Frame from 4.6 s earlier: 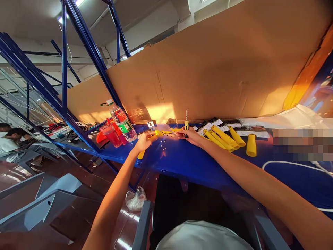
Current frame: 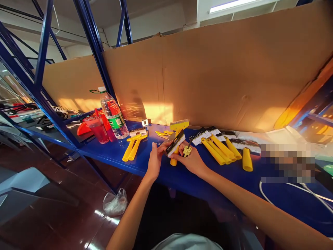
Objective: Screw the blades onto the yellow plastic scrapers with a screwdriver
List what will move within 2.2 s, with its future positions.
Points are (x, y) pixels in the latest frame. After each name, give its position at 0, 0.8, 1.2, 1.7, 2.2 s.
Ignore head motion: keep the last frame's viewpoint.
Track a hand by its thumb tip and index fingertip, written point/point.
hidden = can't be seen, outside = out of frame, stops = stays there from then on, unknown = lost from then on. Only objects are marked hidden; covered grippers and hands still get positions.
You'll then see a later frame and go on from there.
yellow and black screwdriver: (187, 151) (188, 151) (184, 154) (179, 163) (188, 163)
yellow plastic scraper: (178, 135) (160, 142) (157, 141) (150, 141) (139, 147)
black and white card sleeve: (175, 143) (170, 147) (168, 150) (164, 153) (168, 156)
left hand: (155, 142)/(171, 150) (171, 151)/(166, 146) (163, 144)/(162, 143) (153, 140)/(152, 138) (138, 142)/(140, 143)
right hand: (168, 156)/(182, 155) (174, 147)/(187, 153) (172, 149)/(183, 154) (171, 155)/(181, 159) (175, 152)/(187, 159)

